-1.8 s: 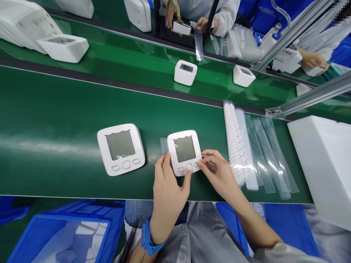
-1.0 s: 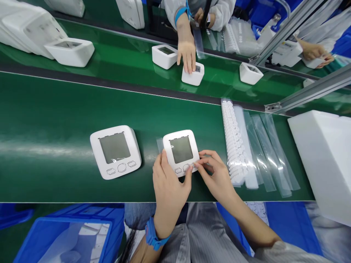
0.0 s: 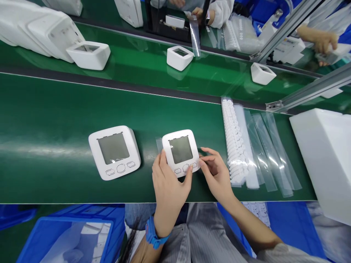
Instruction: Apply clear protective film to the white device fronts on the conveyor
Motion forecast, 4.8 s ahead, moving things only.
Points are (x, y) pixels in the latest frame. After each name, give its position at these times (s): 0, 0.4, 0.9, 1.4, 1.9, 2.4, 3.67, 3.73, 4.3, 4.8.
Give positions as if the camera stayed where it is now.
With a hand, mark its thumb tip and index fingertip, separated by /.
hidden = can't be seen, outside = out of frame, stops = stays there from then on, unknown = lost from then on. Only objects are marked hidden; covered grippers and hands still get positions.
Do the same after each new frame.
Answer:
white device with screen: (181, 152) (181, 152) (183, 150) (192, 114) (190, 117) stops
white device with screen: (89, 55) (89, 55) (89, 55) (89, 55) (89, 55) (125, 60) (148, 117) stops
clear film strip with white pads: (159, 146) (160, 145) (153, 155) (99, 213) hidden hidden hidden hidden hidden outside
white device with screen: hidden hidden outside outside outside outside (63, 13) (69, 14) (83, 19) (97, 29)
white device with screen: (59, 35) (59, 35) (59, 35) (59, 35) (59, 35) (59, 35) (136, 50) (137, 51) (152, 59) (168, 60)
white device with screen: hidden hidden outside outside outside outside (76, 17) (80, 18) (94, 23) (109, 31)
white device with screen: hidden hidden (9, 17) (9, 17) (9, 17) (9, 17) (93, 26) (96, 27) (111, 32) (127, 38)
pair of white devices with screens: hidden hidden (33, 23) (33, 23) (33, 23) (33, 23) (114, 37) (115, 37) (126, 38) (136, 32)
left hand: (189, 165)/(165, 149) (184, 166)/(166, 149) (176, 174)/(170, 154) (143, 190)/(141, 163) (21, 246)/(53, 202) outside/(32, 209) (80, 23)/(86, 27) (85, 25)/(92, 30) (95, 32)/(100, 36) (109, 29)/(113, 32)
right hand: (200, 163)/(199, 163) (195, 165)/(198, 164) (199, 154)/(195, 143) (202, 116)/(201, 111) (114, 78)/(129, 55) (120, 71)/(139, 47) (128, 30)/(134, 43) (130, 34)/(138, 45) (140, 35)/(142, 43) (163, 25)/(160, 37)

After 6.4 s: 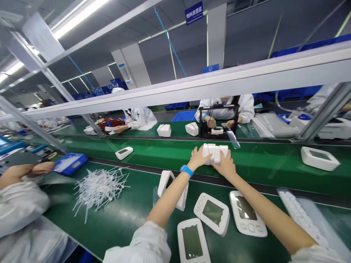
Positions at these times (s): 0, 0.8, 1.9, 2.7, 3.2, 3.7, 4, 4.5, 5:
clear film strip with white pads: (156, 199) (156, 199) (156, 199) (156, 199) (156, 199) (156, 199) (156, 199) outside outside
white device with screen: (183, 194) (183, 194) (183, 194) (174, 194) (172, 188) (173, 193) stops
white device with screen: (206, 153) (211, 160) (150, 178) (157, 176) (157, 178) (150, 186) (142, 190) (148, 186) (151, 190)
white device with screen: (211, 153) (218, 156) (158, 175) (164, 174) (163, 178) (163, 181) stops
pair of white devices with screens: (220, 154) (235, 160) (183, 187) (186, 186) (186, 182) (185, 188) stops
left hand: (210, 156)/(202, 148) (216, 151)/(213, 149) (159, 185)/(149, 171) (165, 182)/(156, 169) (164, 184)/(157, 171) (153, 204)/(150, 191) (157, 203)/(151, 192) (147, 222)/(146, 209) (142, 224)/(139, 212)
right hand: (212, 164)/(220, 152) (238, 161)/(242, 155) (177, 200)/(183, 181) (167, 212)/(174, 180) (167, 205)/(172, 173) (155, 199)/(146, 183) (150, 196)/(144, 185) (145, 190)/(144, 180) (136, 194)/(150, 181)

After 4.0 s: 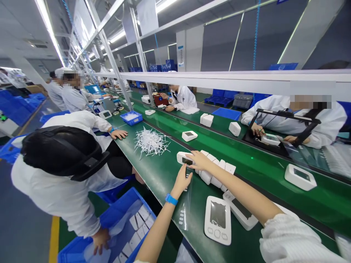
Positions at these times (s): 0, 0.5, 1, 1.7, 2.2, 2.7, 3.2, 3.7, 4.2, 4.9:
clear film strip with white pads: (184, 203) (174, 198) (172, 200) (175, 188) (174, 199) (167, 195) (163, 227) (197, 224) (198, 230) (199, 230)
white device with screen: (184, 158) (189, 158) (191, 162) stops
white device with screen: (190, 135) (190, 135) (190, 135) (193, 141) (182, 149) (185, 155) (199, 172) stops
left hand: (191, 173)/(188, 163) (181, 182)/(182, 173) (177, 182)/(176, 172) (177, 180)/(177, 173) (175, 181)/(177, 174) (167, 192)/(156, 186) (171, 218)/(170, 218) (203, 231)/(205, 225) (206, 234)/(209, 232) (205, 235)/(208, 232)
right hand: (190, 166)/(186, 155) (187, 160)/(186, 152) (180, 158)/(191, 154) (192, 145)/(191, 140) (185, 145)/(187, 144) (186, 151)/(188, 153) (213, 170)/(210, 165) (266, 261)/(264, 245) (247, 225)/(242, 191) (232, 171)/(240, 169)

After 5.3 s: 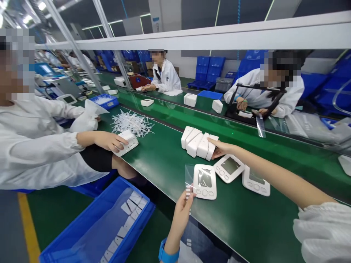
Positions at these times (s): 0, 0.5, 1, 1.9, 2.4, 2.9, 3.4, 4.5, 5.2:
white device with screen: (229, 168) (229, 168) (227, 170) (236, 176) (236, 176) (236, 176) (233, 175) (235, 195) (236, 195)
clear film strip with white pads: (190, 191) (190, 191) (190, 191) (203, 206) (220, 215) (222, 211) (209, 217) (221, 214) (223, 213)
pair of white devices with screens: (208, 147) (200, 146) stops
left hand: (193, 193)/(197, 191) (193, 193)/(197, 191) (196, 196)/(197, 194) (202, 204)/(210, 205) (221, 218)/(225, 211) (219, 214)/(226, 213) (207, 208)/(204, 198) (228, 213)/(225, 202) (231, 213)/(226, 203)
right hand: (207, 138)/(211, 145) (204, 133)/(204, 144) (218, 158)/(220, 158) (228, 209)/(221, 201) (226, 212)/(221, 213) (228, 216)/(227, 219) (230, 159)/(229, 161) (238, 211)/(238, 215) (239, 211)/(239, 214)

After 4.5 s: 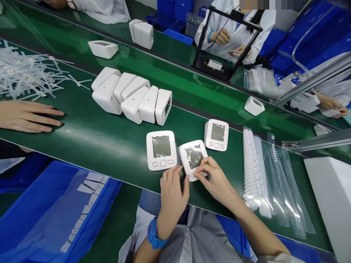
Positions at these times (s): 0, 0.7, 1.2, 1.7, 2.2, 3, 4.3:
clear film strip with white pads: (178, 179) (180, 178) (181, 178) (182, 188) (183, 187) (175, 188) (188, 180)
left hand: (186, 176)/(184, 167) (189, 175)/(184, 167) (189, 175)/(184, 167) (182, 189)/(180, 172) (184, 190)/(184, 174) (176, 186)/(177, 171) (202, 169)/(186, 154)
right hand: (195, 172)/(195, 176) (197, 172)/(197, 175) (196, 171)/(197, 175) (188, 183)/(183, 185) (192, 184)/(186, 186) (195, 183)/(194, 187) (209, 166)/(208, 170)

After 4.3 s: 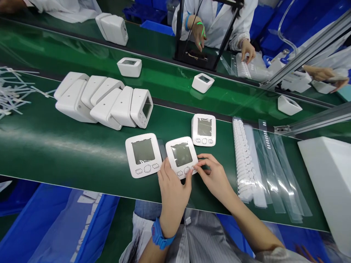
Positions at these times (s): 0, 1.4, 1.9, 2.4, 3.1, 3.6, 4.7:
white device with screen: (204, 129) (204, 129) (204, 129) (204, 131) (214, 144) hidden (208, 140)
white device with screen: (182, 156) (183, 158) (184, 169) (184, 160) (195, 138) (221, 144) (221, 143)
clear film strip with white pads: (174, 183) (182, 186) (189, 181) (187, 176) (198, 154) (211, 152) (176, 179)
left hand: (189, 169)/(171, 156) (188, 169)/(170, 156) (176, 180)/(167, 161) (175, 171)/(166, 154) (186, 154)/(176, 138) (205, 155)/(194, 140) (176, 184)/(178, 166)
right hand: (195, 165)/(196, 169) (199, 161)/(197, 158) (207, 156)/(199, 161) (208, 123)/(208, 125) (221, 136)/(223, 132) unknown

